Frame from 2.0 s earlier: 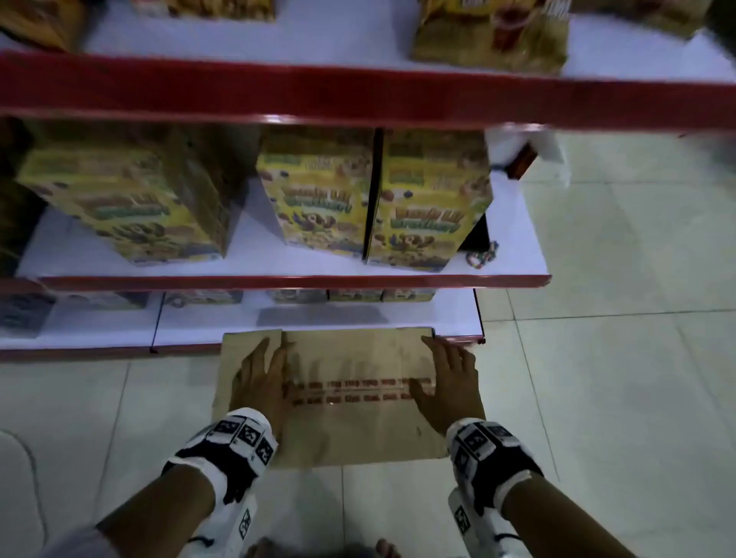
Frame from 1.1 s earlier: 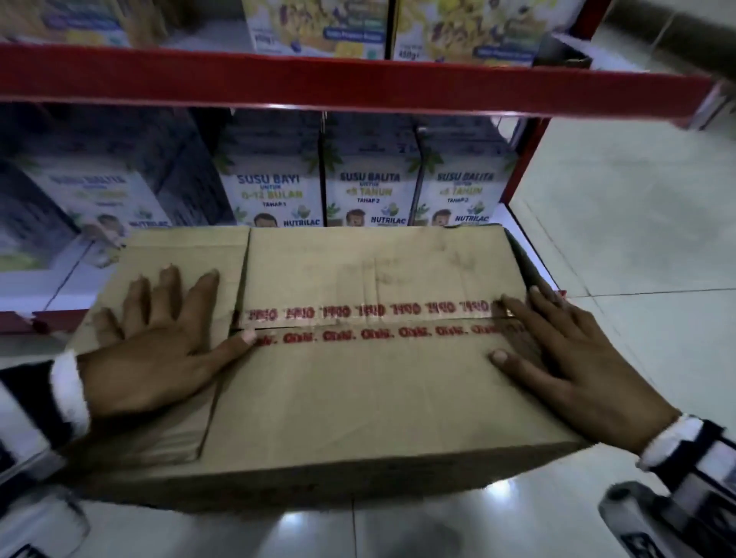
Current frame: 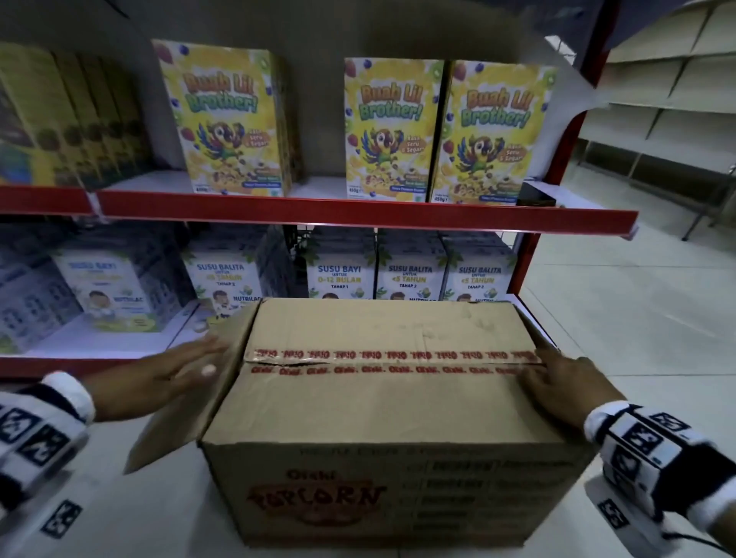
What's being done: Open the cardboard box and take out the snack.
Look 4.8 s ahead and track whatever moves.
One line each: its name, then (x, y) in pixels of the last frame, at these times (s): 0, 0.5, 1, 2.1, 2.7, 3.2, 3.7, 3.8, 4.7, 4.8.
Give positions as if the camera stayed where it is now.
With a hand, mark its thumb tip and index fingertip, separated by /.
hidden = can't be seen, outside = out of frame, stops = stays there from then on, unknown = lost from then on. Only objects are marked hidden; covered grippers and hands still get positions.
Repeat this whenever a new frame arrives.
brown cardboard box: (385, 414) (384, 418) (382, 422) (381, 354) (388, 362) (388, 396) (396, 358) stops
black TicTac snack packet: hidden hidden (420, 403) (420, 403) (420, 403) (420, 403) (420, 403) (415, 398) (405, 294) (407, 297)

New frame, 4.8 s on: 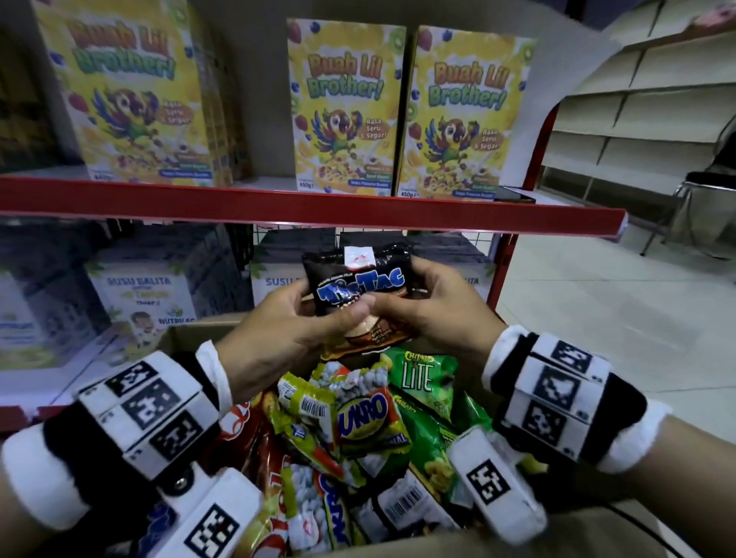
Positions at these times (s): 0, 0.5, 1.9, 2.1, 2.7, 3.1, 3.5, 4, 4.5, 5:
black TicTac snack packet: (361, 299) (310, 298) (355, 261) (340, 269) (316, 288) (269, 289) (244, 286) (268, 274) (263, 272) (280, 264)
yellow Sukro snack packet: (368, 414) (368, 414) (394, 271) (380, 273) (366, 305) (322, 304) (295, 301) (298, 276) (308, 281) (305, 259)
green Chitato Lite chip bag: (428, 449) (428, 449) (428, 449) (428, 449) (428, 449) (414, 439) (431, 332) (346, 299) (374, 302) (350, 288)
left hand: (362, 310)/(360, 286) (313, 317)/(310, 292) (389, 276)/(385, 258) (369, 279)/(364, 260) (352, 303)/(353, 292) (304, 281)/(311, 288) (282, 274)/(285, 283) (329, 272)/(334, 276) (314, 274)/(321, 268) (343, 307)/(334, 271)
right hand: (359, 301)/(363, 278) (359, 377)/(361, 336) (401, 256)/(401, 240) (429, 251)/(408, 266) (367, 317)/(370, 297) (391, 425)/(392, 377) (419, 346)/(425, 317) (337, 343)/(336, 298) (393, 286)/(396, 245) (397, 290)/(433, 206)

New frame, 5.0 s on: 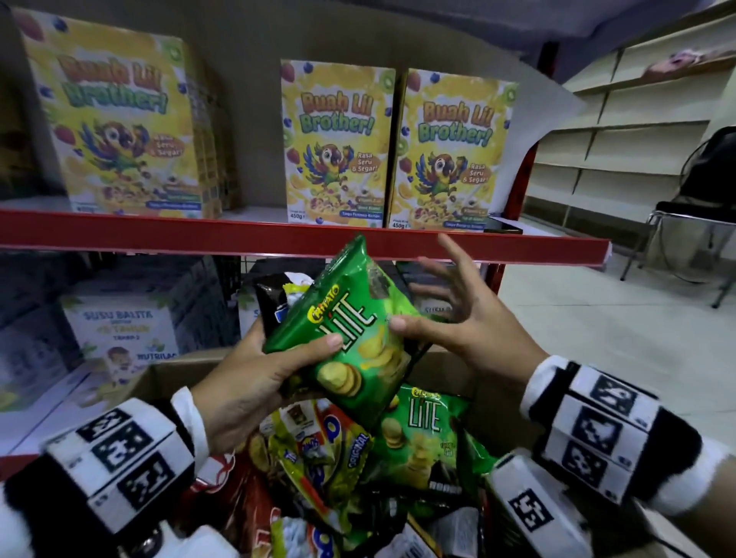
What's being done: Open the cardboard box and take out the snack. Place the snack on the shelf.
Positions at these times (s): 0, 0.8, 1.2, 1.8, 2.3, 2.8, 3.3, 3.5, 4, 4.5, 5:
black TicTac snack packet: (274, 305) (304, 283) (320, 253) outside hidden hidden outside outside outside outside outside
yellow Sukro snack packet: (299, 297) (333, 294) (335, 281) outside outside outside outside outside outside outside outside
green Chitato Lite chip bag: (348, 331) (406, 321) (400, 263) outside hidden hidden outside outside outside outside outside
left hand: (337, 346)/(326, 307) (335, 308)/(345, 292) (345, 282)/(355, 274) outside unknown
right hand: (395, 328)/(426, 240) (420, 335)/(409, 312) (416, 279)/(415, 255) outside unknown

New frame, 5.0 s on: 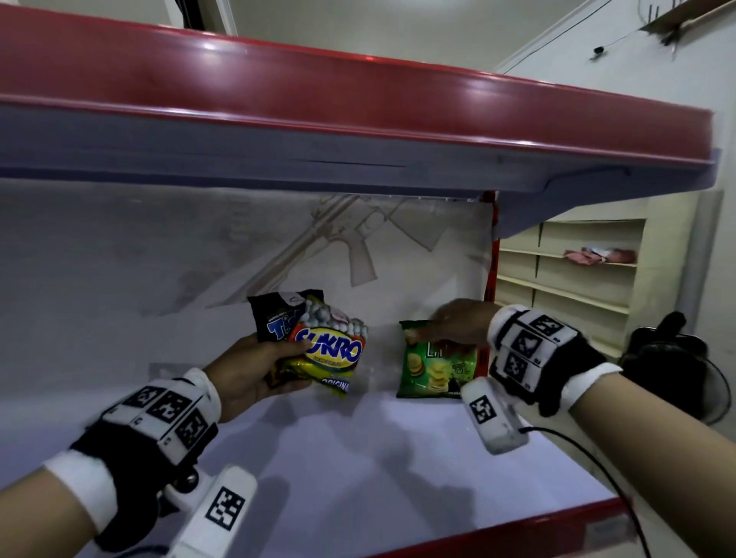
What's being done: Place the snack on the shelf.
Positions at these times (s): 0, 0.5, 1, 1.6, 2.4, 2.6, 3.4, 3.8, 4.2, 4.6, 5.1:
black TicTac snack packet: (279, 326) (196, 342) (129, 367) (80, 391) (80, 405) (80, 405) (80, 405) hidden hidden hidden hidden
yellow Sukro snack packet: (327, 347) (304, 364) (283, 383) (293, 383) (291, 383) (291, 383) (291, 383) (291, 383) hidden hidden hidden
left hand: (312, 344)/(314, 340) (216, 345)/(227, 341) (135, 387)/(137, 376) (73, 391)/(51, 403) (38, 363)/(39, 361) (9, 355)/outside outside outside outside outside outside
right hand: (406, 339)/(427, 347) (299, 370)/(323, 357) (275, 380)/(293, 384) (268, 389)/(294, 391) (252, 320)/(248, 322) (250, 303)/(248, 304) outside outside outside outside outside

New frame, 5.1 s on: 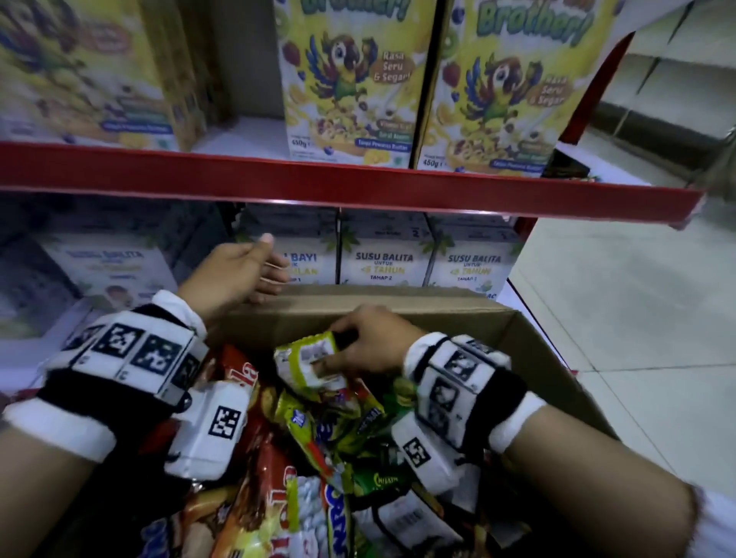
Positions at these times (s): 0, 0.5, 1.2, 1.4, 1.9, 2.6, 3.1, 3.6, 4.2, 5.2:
yellow Sukro snack packet: (311, 366) (291, 210) (328, 195) (349, 210) (318, 256) (211, 184) (210, 109) (239, 140) (121, 161) (184, 126)
yellow Sukro snack packet: (354, 412) (354, 412) (354, 412) (354, 412) (354, 412) (337, 347) (332, 136) (347, 164) (218, 178) (252, 137)
yellow Sukro snack packet: (308, 435) (308, 435) (308, 435) (308, 435) (308, 435) (308, 435) (308, 435) (308, 435) (308, 435) (292, 122)
left hand: (269, 231)/(287, 265) (288, 144)/(318, 189) (313, 174)/(297, 167) (332, 205)/(316, 189) (308, 241)/(314, 244) (207, 177)/(215, 197) (291, 102)/(308, 121) (331, 204)/(330, 141) (208, 193)/(210, 160) (258, 147)/(290, 133)
right hand: (309, 370)/(323, 360) (310, 262)/(293, 215) (354, 137)/(351, 152) (363, 122)/(365, 145) (377, 153)/(361, 196) (348, 351)/(344, 338) (349, 125)/(358, 80) (362, 61)/(374, 60) (326, 406)/(300, 347) (337, 135)/(360, 88)

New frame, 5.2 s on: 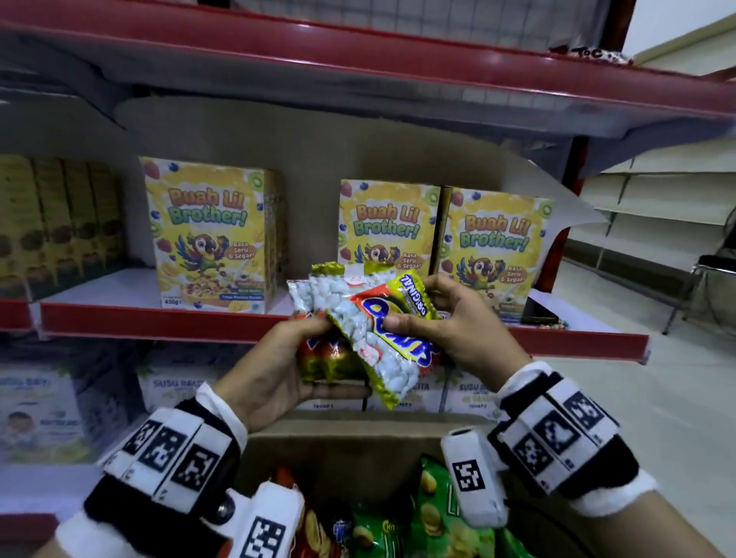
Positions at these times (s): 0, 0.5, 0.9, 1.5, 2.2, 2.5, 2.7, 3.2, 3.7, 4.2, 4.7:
yellow Sukro snack packet: (305, 316) (310, 320) (291, 315) (316, 326) (309, 322) (311, 301) (308, 237) outside hidden outside outside
yellow Sukro snack packet: (333, 316) (358, 306) (341, 314) (357, 320) (342, 320) (339, 282) (338, 211) outside hidden hidden outside
yellow Sukro snack packet: (379, 334) (391, 363) (411, 303) (416, 322) (385, 328) (386, 303) (393, 240) outside hidden outside outside
left hand: (340, 324)/(354, 312) (354, 325)/(353, 314) (331, 312)/(339, 311) (353, 328)/(357, 313) (356, 337)/(349, 318) (357, 312)/(330, 292) (354, 244)/(330, 234) outside unknown
right hand: (389, 325)/(397, 294) (388, 346)/(401, 314) (417, 306)/(428, 294) (410, 305)/(414, 298) (383, 314)/(393, 298) (387, 294)/(391, 288) (394, 221)/(396, 227) outside unknown

